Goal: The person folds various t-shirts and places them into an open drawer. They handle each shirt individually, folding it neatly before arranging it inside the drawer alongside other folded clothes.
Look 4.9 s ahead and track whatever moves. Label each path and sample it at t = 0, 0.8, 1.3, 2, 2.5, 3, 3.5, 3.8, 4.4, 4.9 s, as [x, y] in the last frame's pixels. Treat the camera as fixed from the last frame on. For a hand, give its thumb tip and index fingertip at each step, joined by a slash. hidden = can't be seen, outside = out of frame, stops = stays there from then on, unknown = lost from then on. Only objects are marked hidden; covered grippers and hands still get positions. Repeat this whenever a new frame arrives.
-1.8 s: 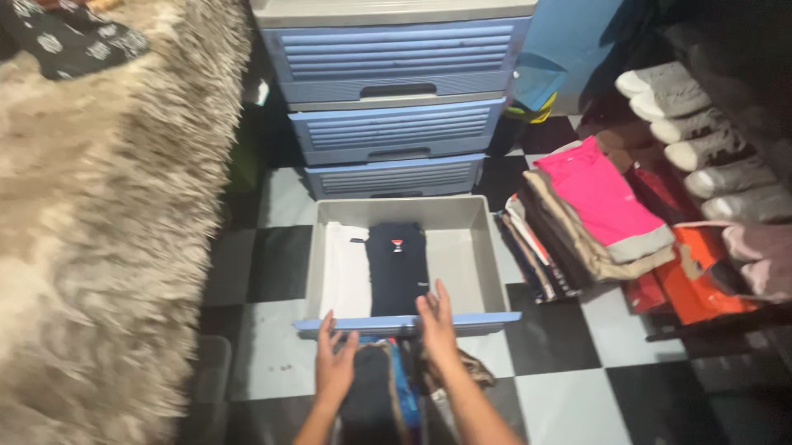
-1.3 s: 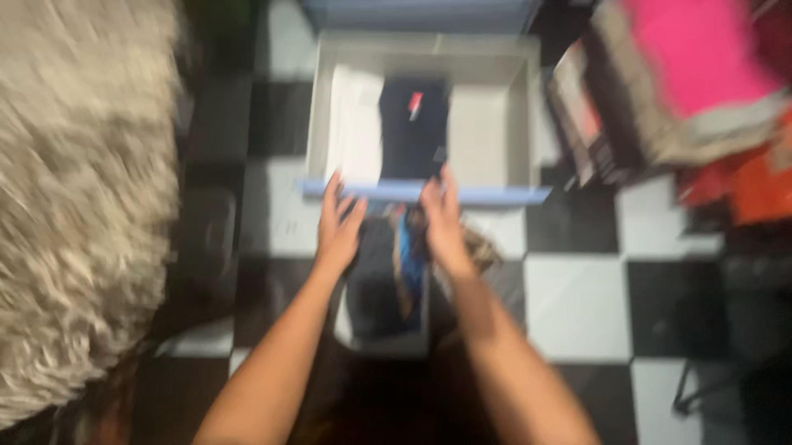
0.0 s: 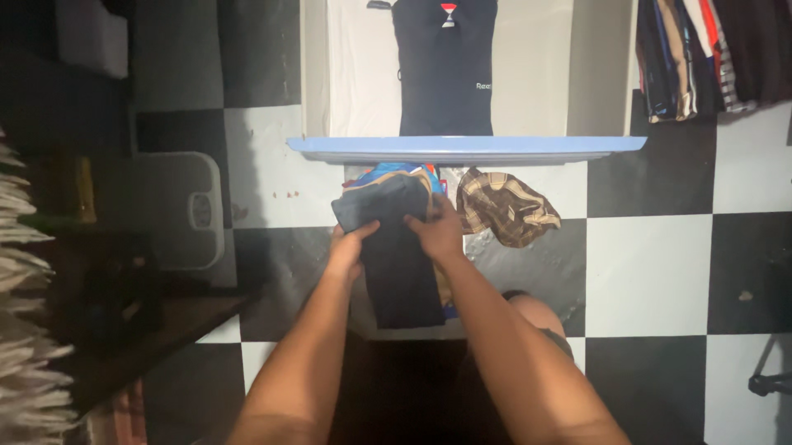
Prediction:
dark gray folded shirt: [396, 247] [396, 244] [391, 254] [403, 257] [402, 244] [406, 240] [494, 204] [612, 68] [574, 68] [553, 61]
left hand: [377, 224]/[370, 210] [379, 242]/[362, 239] [396, 310]/[389, 310] [391, 317]/[416, 293] [398, 282]/[395, 272] [374, 232]/[381, 220] [478, 206]/[478, 179] [579, 87]/[571, 52] [569, 40]/[554, 29] [533, 37]/[523, 4]
right hand: [407, 220]/[433, 198] [413, 225]/[431, 224] [419, 258]/[442, 273] [430, 232]/[411, 241] [424, 245]/[417, 222] [433, 245]/[424, 222] [522, 214]/[508, 189] [639, 86]/[633, 56] [604, 59]/[593, 49] [581, 42]/[604, 8]

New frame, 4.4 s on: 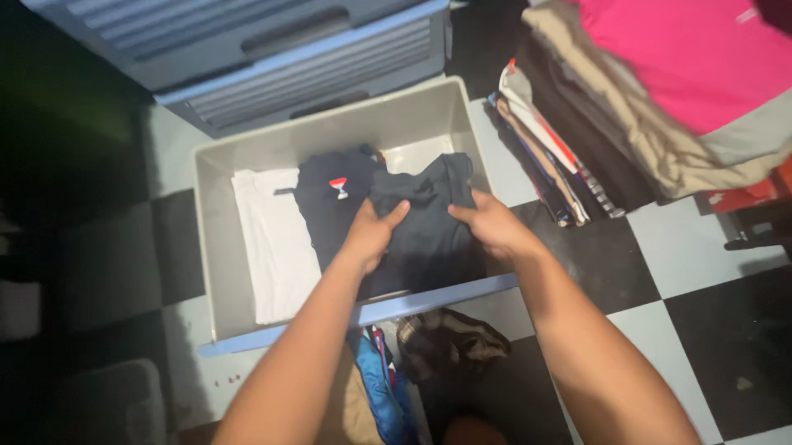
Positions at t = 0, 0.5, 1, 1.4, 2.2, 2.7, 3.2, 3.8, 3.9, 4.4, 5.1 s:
dark gray folded shirt: [423, 225] [428, 199] stops
tan folded shirt: [351, 408] [351, 408] [351, 408] [351, 408] [356, 432] outside [323, 418] [369, 306] [391, 300] [420, 292] [423, 269]
left hand: [407, 206]/[398, 193] [405, 181]/[389, 156] [418, 223]/[405, 169] [383, 257]/[372, 228] [318, 409]/[281, 375] [317, 422]/[298, 409] outside/[266, 418] [441, 404]/[378, 322] [436, 422]/[410, 355] [363, 362]/[390, 293] [411, 282]/[418, 243]
right hand: [450, 209]/[443, 197] [447, 179]/[458, 147] [438, 229]/[436, 188] [397, 237]/[402, 209] [323, 405]/[314, 367] [325, 429]/[312, 420] [316, 401]/[298, 388] [378, 281]/[340, 261] [395, 280]/[352, 262] [432, 232]/[386, 225] [433, 276]/[420, 239]

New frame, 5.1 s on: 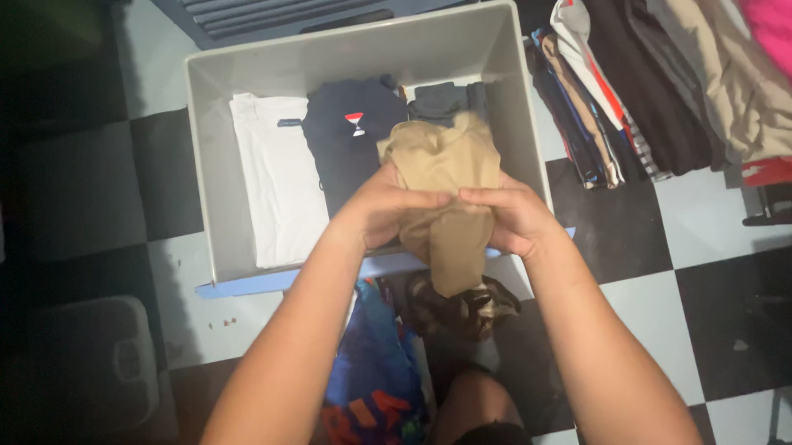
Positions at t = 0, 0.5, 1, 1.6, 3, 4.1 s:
tan folded shirt: [448, 192] [461, 138] [449, 139] [449, 152] [461, 165] [461, 165]
blue RUN print shirt: [369, 371] [369, 371] [369, 371] [369, 371] [369, 371] [352, 392]
left hand: [443, 196]/[449, 157] [454, 139]/[446, 119] [442, 206]/[435, 199] [427, 204]/[419, 198] [417, 208]/[413, 175] [333, 357]/[297, 336]
right hand: [466, 193]/[449, 156] [482, 137]/[474, 124] [474, 194]/[488, 169] [470, 210]/[478, 191] [423, 201]/[435, 172] [358, 337]/[366, 321]

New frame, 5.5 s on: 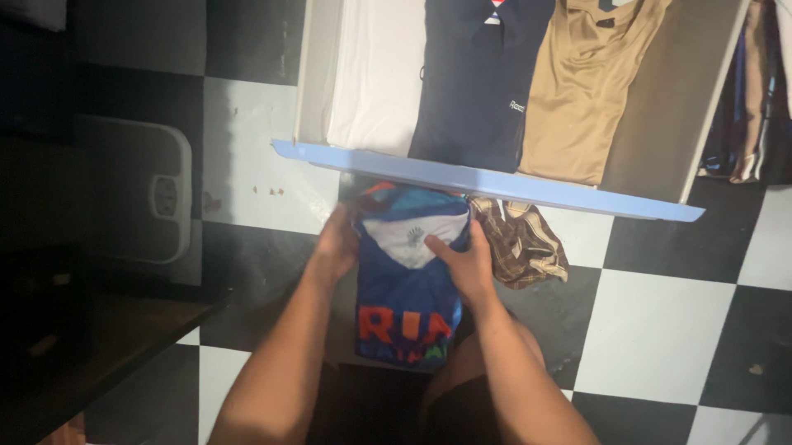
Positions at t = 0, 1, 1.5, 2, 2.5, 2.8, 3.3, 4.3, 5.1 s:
blue RUN print shirt: [408, 290] [410, 294] [407, 293] [394, 347] [404, 382] [430, 348] [411, 304] [405, 290] [409, 287]
stack of colorful folded shirts: [411, 204] [410, 204] [413, 205] [402, 270] [412, 272] [423, 200] [414, 200] [403, 281] [403, 281]
maroon folded shirt: hidden hidden hidden [340, 259] [310, 246] [338, 177] hidden hidden hidden
left hand: [352, 204]/[371, 195] [377, 237]/[376, 235] [386, 252]/[384, 231] [367, 332]/[378, 288] [367, 316]/[389, 264] [395, 293]/[407, 238] [401, 245]/[383, 226] [388, 327]/[387, 314] [381, 329]/[386, 312]
right hand: [432, 238]/[446, 218] [444, 247]/[463, 259] [451, 249]/[436, 259] [433, 313]/[425, 290] [460, 336]/[470, 300] [482, 321]/[490, 270] [455, 255]/[448, 255] [427, 284]/[461, 273] [393, 357]/[398, 336]

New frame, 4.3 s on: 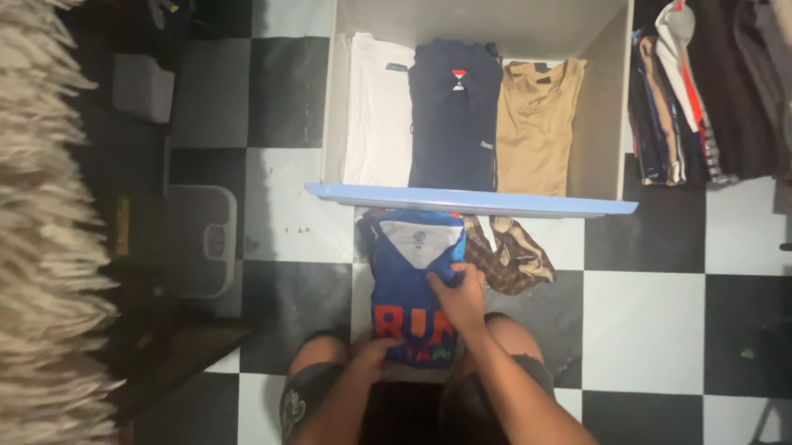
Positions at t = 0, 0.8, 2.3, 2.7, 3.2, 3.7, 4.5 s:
blue RUN print shirt: [415, 294] [416, 283] [451, 268] [513, 186] [624, 61] [596, 111] [570, 105]
left hand: [405, 337]/[404, 330] [398, 331]/[402, 321] [408, 234]/[442, 229] [463, 163]/[489, 161] [584, 65]/[592, 52] [574, 88]/[567, 75] [523, 95]/[528, 58]
right hand: [429, 277]/[456, 267] [407, 331]/[410, 317] [444, 371]/[440, 363] [596, 172]/[559, 179] [664, 54]/[654, 25] [624, 93]/[619, 74] [600, 66]/[616, 34]

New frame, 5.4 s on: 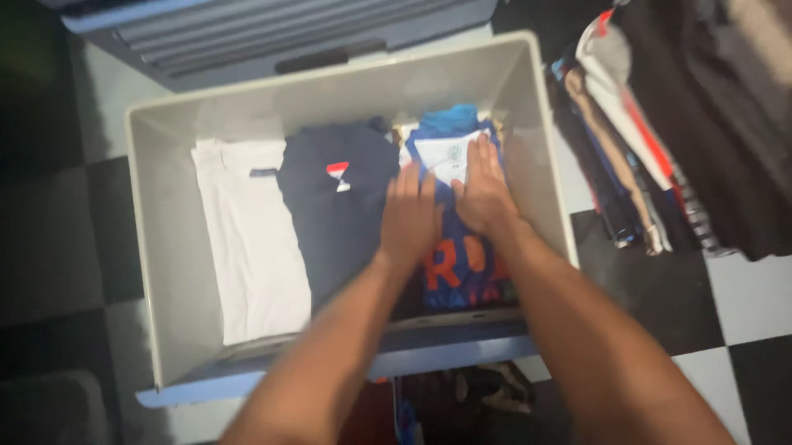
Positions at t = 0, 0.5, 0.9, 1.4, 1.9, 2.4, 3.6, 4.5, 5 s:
maroon folded shirt: [371, 418] [371, 418] [371, 418] [371, 418] [371, 418] [371, 418] [371, 418] [368, 438] outside
left hand: [448, 210]/[433, 168] [422, 208]/[406, 158] [403, 217]/[379, 167] [393, 216]/[374, 168] [396, 224]/[377, 176] [402, 229]/[380, 181] outside outside outside
right hand: [453, 182]/[476, 138] [450, 179]/[474, 139] [433, 196]/[462, 144] [421, 201]/[455, 151] [427, 219]/[452, 166] [434, 230]/[456, 176] outside outside outside

